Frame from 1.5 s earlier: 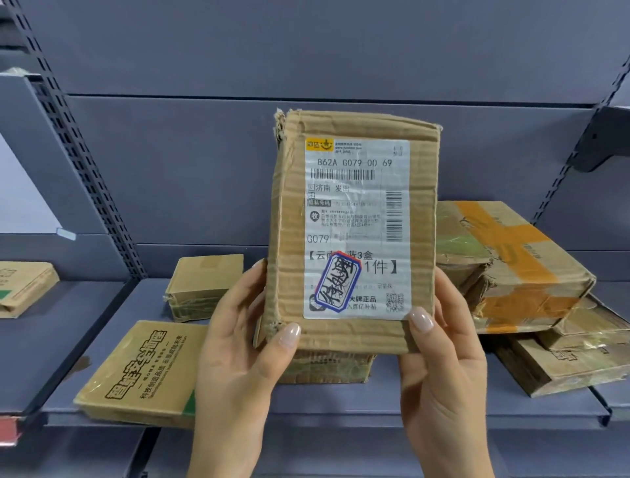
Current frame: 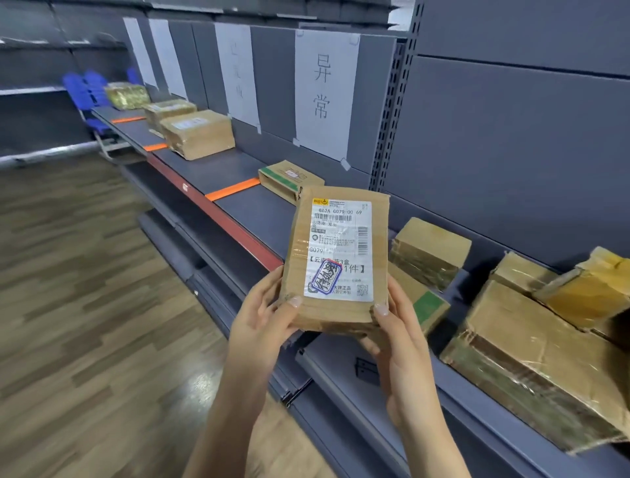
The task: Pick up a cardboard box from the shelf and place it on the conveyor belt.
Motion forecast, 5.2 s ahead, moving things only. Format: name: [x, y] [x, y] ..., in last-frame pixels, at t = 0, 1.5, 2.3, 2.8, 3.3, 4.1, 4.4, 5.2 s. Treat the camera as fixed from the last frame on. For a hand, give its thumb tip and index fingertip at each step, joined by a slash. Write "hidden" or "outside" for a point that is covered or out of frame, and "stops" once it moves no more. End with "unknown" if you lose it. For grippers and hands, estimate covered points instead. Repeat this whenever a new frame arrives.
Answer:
brown cardboard box with blue-bordered sticker: [338, 258] [74, 176] [85, 133] [77, 118] [70, 108] [91, 84] [103, 85] [111, 79]
left hand: [296, 301]/[288, 269] [43, 200]/[44, 187] [63, 144]/[66, 142] [55, 128]/[60, 122] [48, 116]/[54, 112] [73, 82]/[82, 87] [89, 93]/[93, 88] [102, 86]/[104, 81]
right hand: [369, 308]/[373, 268] [93, 195]/[103, 182] [95, 143]/[108, 140] [80, 127]/[96, 126] [71, 118]/[87, 116] [94, 93]/[108, 93] [101, 90]/[115, 91] [103, 81]/[120, 85]

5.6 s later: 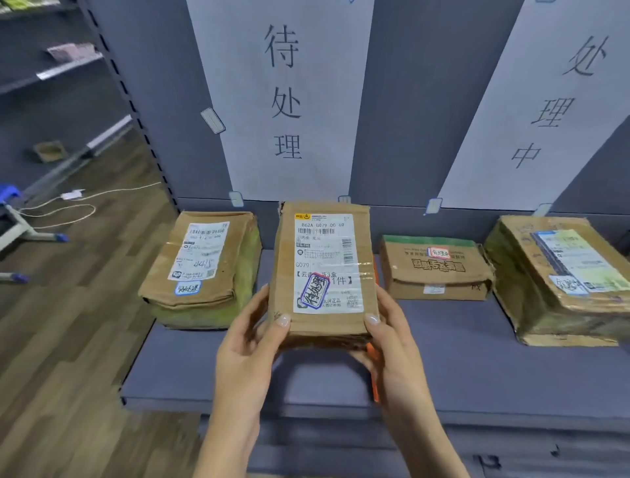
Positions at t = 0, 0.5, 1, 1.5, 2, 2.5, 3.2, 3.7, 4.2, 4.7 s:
brown cardboard box with blue-bordered sticker: [324, 273] [316, 274] [313, 282] [326, 269] [351, 275] [350, 272] [341, 276] [335, 270] [322, 278] [314, 294]
left hand: [283, 318]/[271, 290] [271, 310]/[260, 282] [278, 308]/[269, 283] [296, 290]/[274, 261] [295, 259]/[291, 236] [302, 269]/[290, 247] [281, 273]/[284, 267] [280, 273]/[275, 264] [279, 285]/[272, 272] [282, 303]/[273, 290]
right hand: [363, 324]/[361, 286] [338, 316]/[342, 283] [341, 310]/[339, 286] [358, 284]/[353, 264] [411, 251]/[382, 238] [412, 244]/[379, 237] [402, 241]/[392, 235] [373, 302]/[383, 273] [365, 301]/[368, 277] [348, 308]/[351, 287]

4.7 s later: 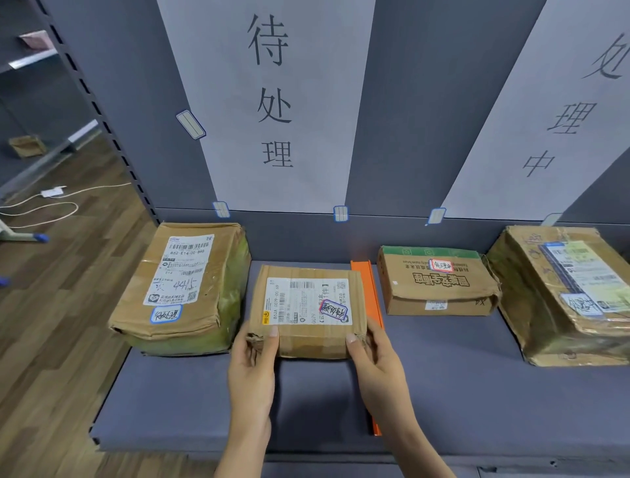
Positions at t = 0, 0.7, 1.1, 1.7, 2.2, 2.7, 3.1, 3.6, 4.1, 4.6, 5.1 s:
brown cardboard box with blue-bordered sticker: [308, 310] [306, 307] [305, 302] [305, 277] [305, 270] [300, 268] [300, 268] [300, 268] hidden hidden hidden
left hand: [273, 329]/[264, 314] [296, 368]/[274, 325] [297, 366]/[277, 325] [299, 327]/[278, 291] [297, 319]/[279, 285] [317, 313]/[300, 276] [411, 343]/[395, 295] outside/[616, 365] outside outside outside
right hand: [347, 334]/[349, 310] [332, 375]/[345, 324] [325, 371]/[340, 321] [323, 327]/[334, 285] [320, 318]/[331, 275] [356, 323]/[372, 279] [486, 366]/[521, 330] outside outside outside outside

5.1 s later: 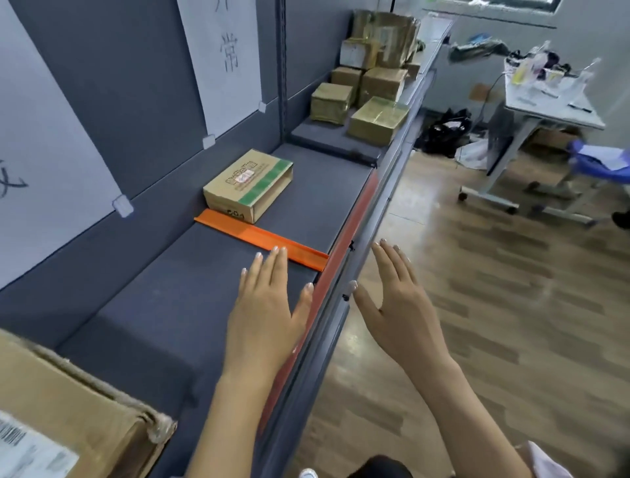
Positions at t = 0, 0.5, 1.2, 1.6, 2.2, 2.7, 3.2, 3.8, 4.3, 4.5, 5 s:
small yellow-taped box with red-bordered sticker: [359, 53] [359, 53] [359, 53] [359, 53] [359, 53] [359, 53] [359, 53] [358, 55] [364, 53] [375, 46] [386, 44]
left hand: [307, 278]/[276, 235] [355, 187]/[331, 167] [424, 113]/[399, 105] [406, 95]/[387, 87] [397, 74]/[379, 65] [394, 64]/[372, 61] [398, 59]/[377, 59] [395, 59]/[372, 63] [391, 59]/[368, 65] [394, 52]/[377, 50] [408, 36]/[396, 37]
right hand: [352, 280]/[377, 240] [388, 193]/[398, 175] [448, 120]/[446, 113] [428, 104]/[429, 91] [413, 80]/[411, 67] [404, 65]/[396, 54] [391, 52]/[384, 38] [368, 46]/[361, 35] [378, 41]/[370, 32] [392, 36]/[385, 28] [409, 38]/[396, 34]

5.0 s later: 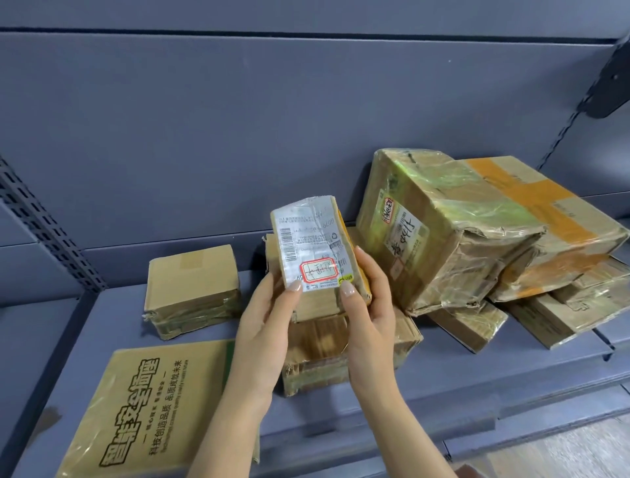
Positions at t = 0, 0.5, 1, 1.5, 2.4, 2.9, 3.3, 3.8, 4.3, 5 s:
small yellow-taped box with red-bordered sticker: [318, 256] [311, 279] [311, 317] [313, 279] [315, 342] [322, 315] [319, 298] [327, 278] [314, 305] [129, 413]
left hand: [301, 287]/[311, 263] [289, 309]/[281, 270] [281, 339]/[284, 293] [293, 328]/[247, 291] [290, 339]/[276, 283] [305, 341]/[265, 281] [310, 348]/[270, 297] [308, 361]/[278, 285] [303, 370]/[272, 319] outside/[84, 456]
right hand: [339, 288]/[348, 251] [332, 274]/[344, 236] [332, 277]/[316, 248] [349, 287]/[351, 265] [346, 330]/[331, 277] [346, 309]/[347, 268] [341, 305]/[346, 259] [358, 329]/[357, 262] [348, 353]/[341, 291] [155, 457]/[132, 406]

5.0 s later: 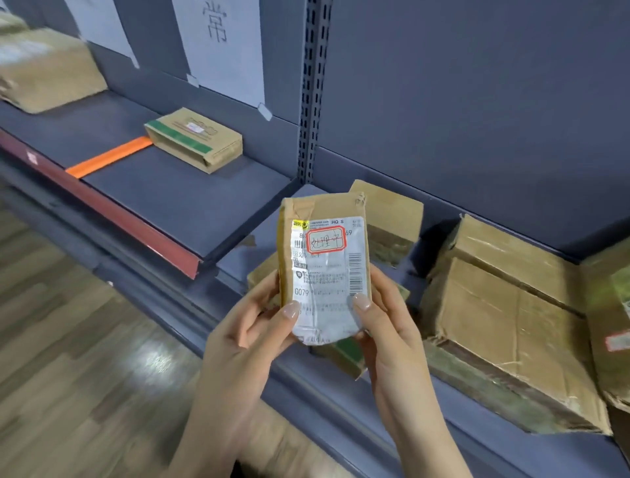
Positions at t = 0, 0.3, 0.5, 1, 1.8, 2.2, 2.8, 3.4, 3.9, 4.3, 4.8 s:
small yellow-taped box with red-bordered sticker: [325, 267] [190, 233] [100, 204] outside outside outside outside outside outside outside outside
left hand: [311, 308]/[295, 271] [164, 276]/[167, 244] [76, 242]/[77, 219] outside outside outside outside outside outside outside outside
right hand: [353, 302]/[347, 261] [212, 258]/[215, 229] [120, 224]/[129, 201] outside/[0, 154] outside outside outside outside outside outside outside

